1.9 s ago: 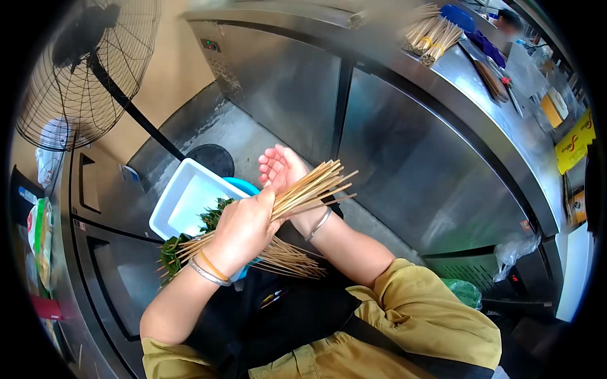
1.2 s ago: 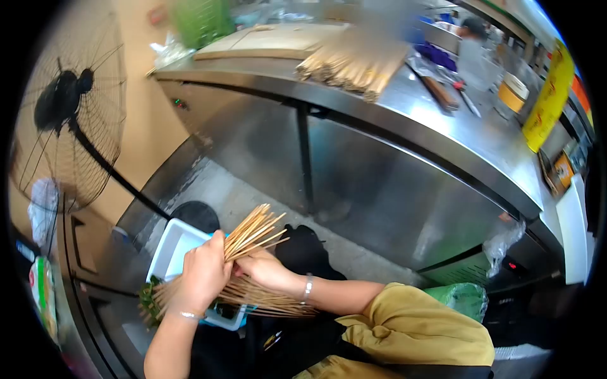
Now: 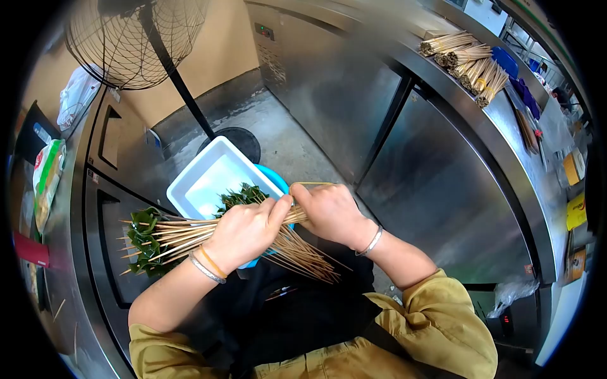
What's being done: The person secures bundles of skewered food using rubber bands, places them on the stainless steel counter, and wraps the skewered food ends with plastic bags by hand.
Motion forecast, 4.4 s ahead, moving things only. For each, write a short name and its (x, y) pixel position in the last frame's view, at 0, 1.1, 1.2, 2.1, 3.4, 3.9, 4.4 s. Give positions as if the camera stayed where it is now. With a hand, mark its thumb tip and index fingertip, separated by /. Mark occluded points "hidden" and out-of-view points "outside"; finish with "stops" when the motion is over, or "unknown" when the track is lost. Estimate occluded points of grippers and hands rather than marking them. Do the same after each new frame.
bundle of kelp skewers: (220, 230) (242, 209) (243, 215) (207, 205) (212, 230) (199, 238) (216, 212)
yellow rubber band: (313, 184) (269, 194) (278, 205) (261, 172) (278, 203) (269, 210) (245, 182)
left hand: (276, 219)/(282, 199) (263, 216)/(272, 187) (264, 221)/(275, 190) (238, 185)/(258, 148) (244, 219)/(259, 197) (246, 222)/(254, 205) (237, 206)/(248, 165)
right hand: (304, 211)/(304, 198) (325, 201)/(327, 221) (344, 168)/(336, 177) (288, 246)/(281, 219) (363, 182)/(338, 139) (323, 216)/(309, 176) (274, 231)/(265, 209)

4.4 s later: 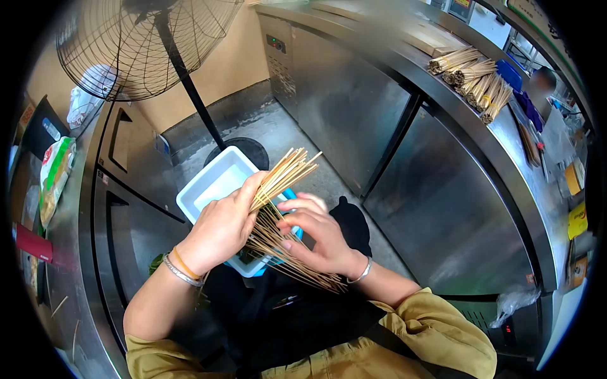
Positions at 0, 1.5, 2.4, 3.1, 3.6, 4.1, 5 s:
bundle of kelp skewers: (232, 220) (206, 248) (198, 246) (191, 196) (219, 222) (235, 225) (226, 222)
yellow rubber band: (262, 192) (275, 227) hidden (251, 263) (258, 283) (264, 298) (198, 288)
left hand: (253, 215)/(265, 176) (244, 238)/(259, 218) (263, 249)/(266, 239) (198, 197)/(194, 182) (234, 237)/(233, 223) (243, 245)/(245, 229) (258, 266)/(254, 260)
right hand: (287, 240)/(280, 219) (371, 181)/(324, 159) (285, 260)/(270, 232) (252, 269)/(256, 254) (248, 288)/(256, 291) (269, 311)/(273, 312) (278, 310)/(275, 301)

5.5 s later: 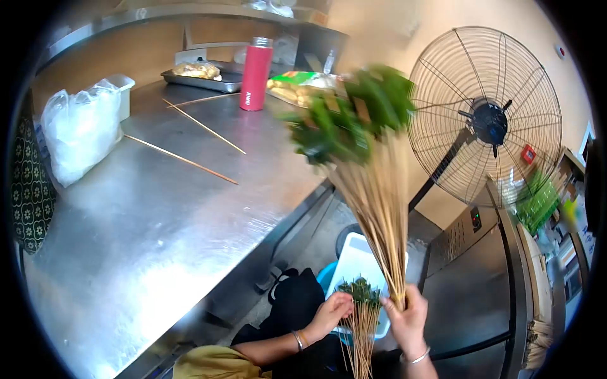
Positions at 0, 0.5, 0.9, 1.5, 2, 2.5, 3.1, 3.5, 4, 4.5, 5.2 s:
bundle of kelp skewers: (377, 199) (197, 130) (195, 159) stops
bundle of kelp skewers: (361, 327) (361, 327) (361, 327) (356, 321) (351, 322) (350, 322) (365, 310) (372, 310) (398, 295) (439, 279) (340, 47)
yellow rubber band: (398, 295) (253, 160) (208, 176) stops
left hand: (349, 303)/(351, 298) (323, 314)/(326, 312) (321, 317)/(326, 313) (319, 320)/(321, 318) (320, 329)/(318, 328) (350, 334)/(353, 332) (374, 314)/(379, 314) (385, 299)/(385, 303) (389, 290)/(404, 300) (315, 330)/(317, 329) (306, 320)/(310, 321)
right hand: (381, 298)/(392, 290) (253, 182)/(274, 161) (357, 235)/(363, 215) (347, 355)/(358, 347) (353, 344)/(371, 335) (339, 357)/(365, 337) (352, 345)/(378, 323) (371, 342)/(402, 317) (396, 285)/(398, 283) (466, 252)/(462, 256) outside

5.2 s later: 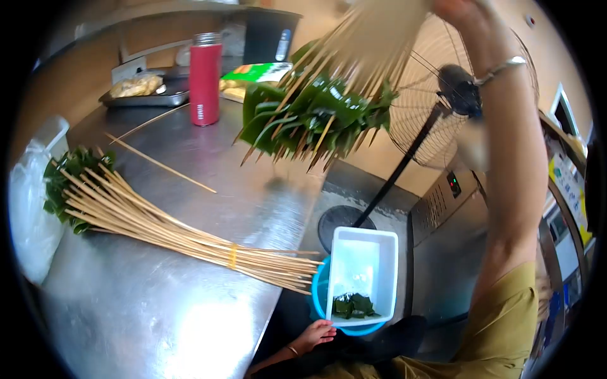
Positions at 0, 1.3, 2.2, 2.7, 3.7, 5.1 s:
bundle of kelp skewers: (356, 57) (274, 55) (476, 282) (442, 274) (407, 275) (422, 276)
left hand: (329, 325)/(332, 324) (328, 322)/(333, 321) (431, 249)/(458, 263) (444, 258)/(447, 256) (415, 295)/(413, 284) (435, 286)/(431, 270)
right hand: outside outside (463, 291)/(469, 283) (440, 299)/(445, 288) (413, 317)/(397, 317) (429, 316)/(424, 289)

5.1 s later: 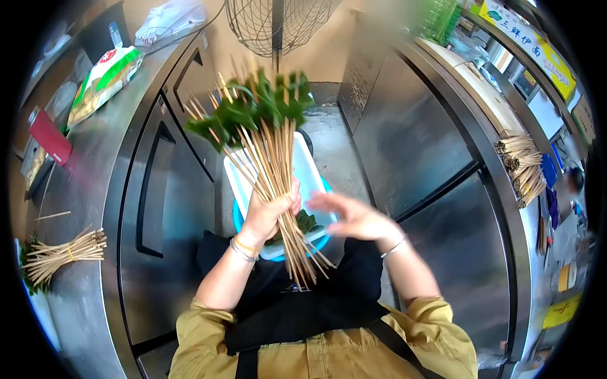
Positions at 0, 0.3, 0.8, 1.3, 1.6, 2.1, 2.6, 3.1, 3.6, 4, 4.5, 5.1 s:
bundle of kelp skewers: (275, 185) (283, 189) (294, 190) (287, 190) (296, 185) (264, 192) (276, 218) (301, 241) (307, 255) (261, 193) (293, 219) (299, 250)
left hand: (298, 194)/(294, 170) (299, 201)/(299, 177) (316, 202)/(309, 190) (318, 208)/(313, 206) (320, 213)/(303, 191) (290, 214)/(288, 211) (302, 242)/(299, 238) (313, 284)/(312, 272) (312, 290)/(313, 278) (291, 214)/(289, 213) (295, 221)/(308, 220) (313, 275)/(326, 261)
right hand: (325, 233)/(312, 195) (288, 265)/(283, 256) (303, 248)/(298, 237) (315, 272)/(305, 261) (304, 256)/(304, 246) (280, 272)/(279, 265) (285, 271)/(285, 261) (340, 194)/(309, 133) (258, 254)/(248, 217) (321, 216)/(314, 187) (304, 273)/(306, 271) (318, 291)/(319, 291)

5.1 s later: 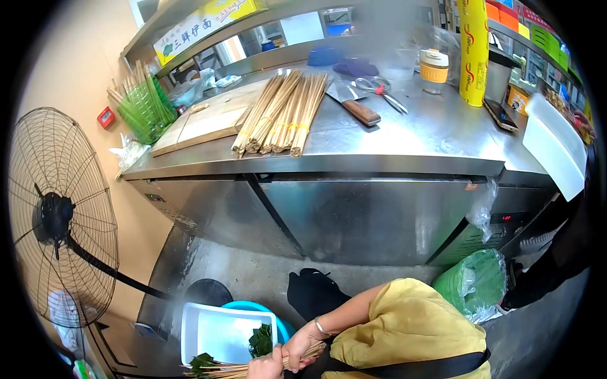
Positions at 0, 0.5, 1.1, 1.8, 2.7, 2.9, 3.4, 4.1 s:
bundle of kelp skewers: (251, 368) (259, 340) (252, 323) (283, 363) (274, 374) (266, 375) (252, 369) (240, 366)
yellow rubber band: hidden hidden hidden hidden outside (248, 378) (259, 356) (244, 358)
left hand: (283, 365)/(278, 350) (278, 331)/(271, 323) (269, 316)/(261, 304) (304, 360)/(305, 354) (298, 371)/(292, 370) (286, 374)/(277, 371) (270, 365)/(264, 363) (255, 361)/(248, 355)
right hand: (292, 372)/(296, 370) (258, 283)/(255, 293) (242, 291)/(240, 296) (253, 377)/outside outside (234, 367)/(242, 359) (264, 351)/(269, 347) (264, 356)/(272, 342)

